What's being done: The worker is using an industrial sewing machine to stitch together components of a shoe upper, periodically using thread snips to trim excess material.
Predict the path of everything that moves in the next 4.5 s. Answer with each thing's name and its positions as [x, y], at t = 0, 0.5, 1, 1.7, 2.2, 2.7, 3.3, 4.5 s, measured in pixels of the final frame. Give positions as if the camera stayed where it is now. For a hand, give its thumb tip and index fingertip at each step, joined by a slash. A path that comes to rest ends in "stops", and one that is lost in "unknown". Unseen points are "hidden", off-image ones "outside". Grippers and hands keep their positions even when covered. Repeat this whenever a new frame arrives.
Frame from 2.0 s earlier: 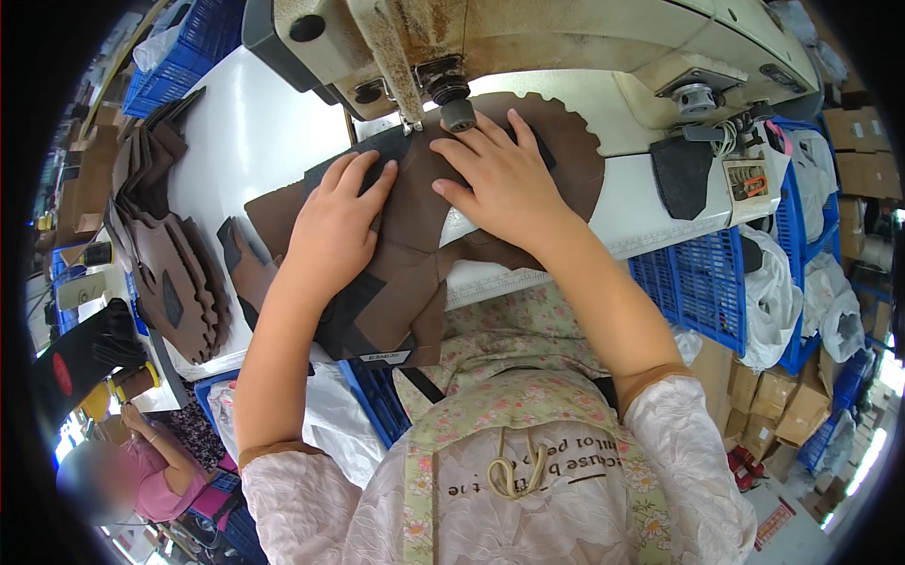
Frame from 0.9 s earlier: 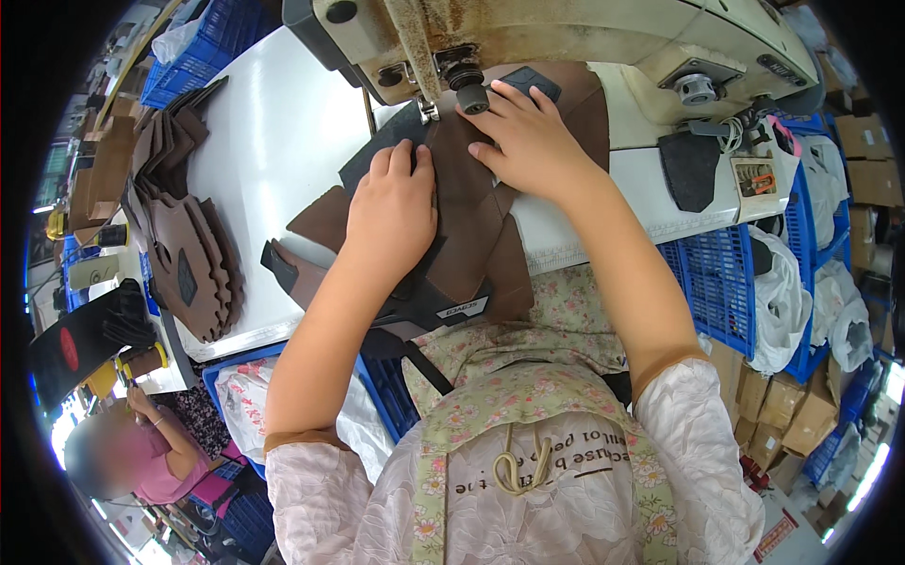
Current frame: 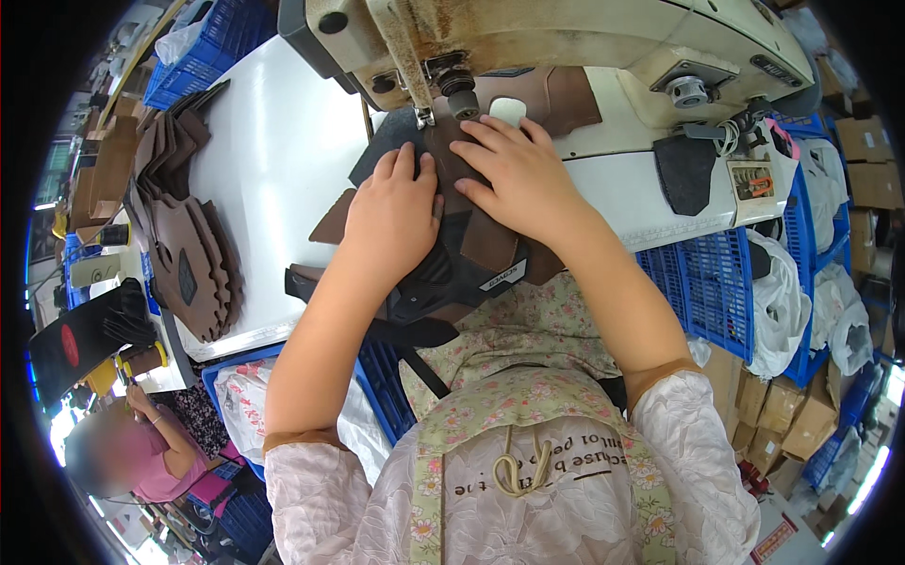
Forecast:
brown and black shoe upper: [450, 181] [460, 173] [454, 170] [452, 169] [460, 173] [460, 172] [454, 173] [438, 150]
left hand: [434, 197]/[426, 155] [439, 178]/[435, 143] [413, 188]/[433, 160] [410, 179]/[431, 155] [399, 187]/[430, 158] [412, 185]/[420, 167] [422, 193]/[418, 167] [406, 159]/[404, 136]
right hand: [464, 184]/[462, 147] [479, 153]/[465, 128] [498, 218]/[484, 183] [514, 270]/[463, 207] [508, 268]/[479, 244] [507, 274]/[478, 252] [501, 272]/[468, 247] unknown

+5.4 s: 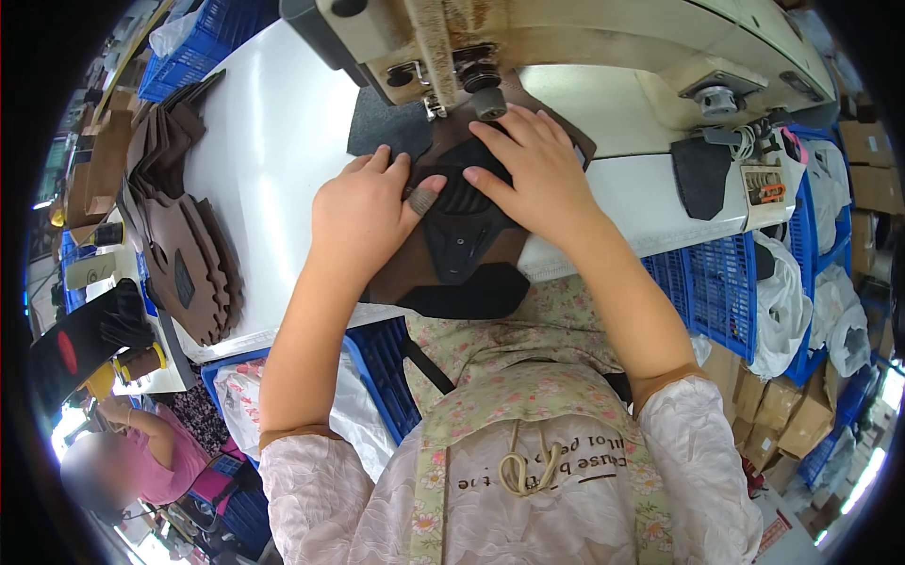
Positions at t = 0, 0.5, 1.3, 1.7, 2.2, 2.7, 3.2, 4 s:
brown and black shoe upper: [455, 158] [465, 157] [478, 150] [477, 151] [477, 151] [480, 150] [480, 152] [478, 136]
left hand: [437, 182]/[400, 159] [454, 185]/[410, 160] [390, 166]/[421, 140] [398, 165]/[425, 140] [401, 162]/[424, 138] [410, 163]/[425, 143] [413, 164]/[416, 146] [409, 141]/[414, 123]
right hand: [472, 173]/[483, 128] [485, 163]/[487, 120] [410, 218]/[415, 197] [416, 221]/[429, 214] [422, 216]/[435, 218] [421, 219]/[435, 217] [422, 218]/[434, 215] [413, 192]/[420, 185]

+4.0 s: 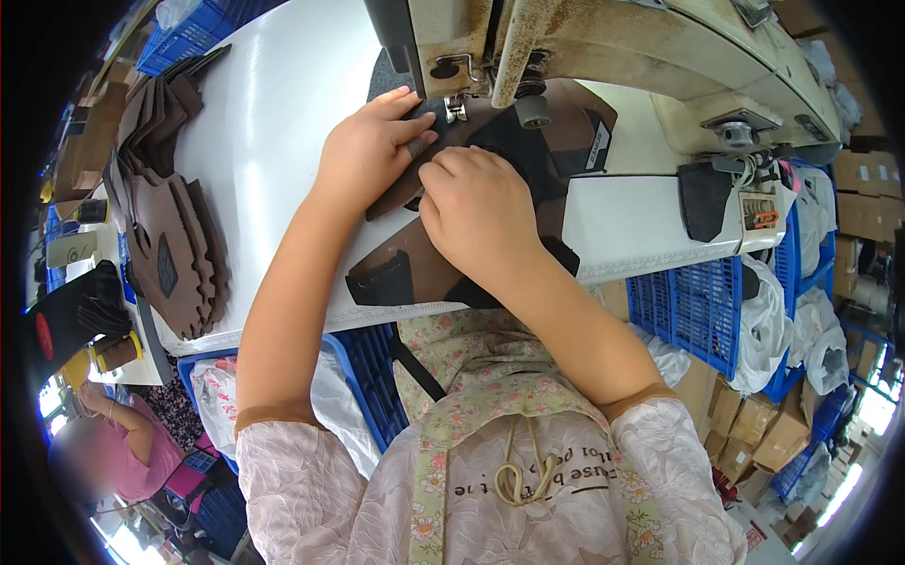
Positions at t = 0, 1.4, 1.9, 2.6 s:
left hand: [422, 138]/[428, 120] [429, 155]/[426, 123] stops
right hand: [426, 193]/[434, 186] [493, 168]/[473, 154] [494, 172]/[483, 160] [491, 179]/[484, 164]

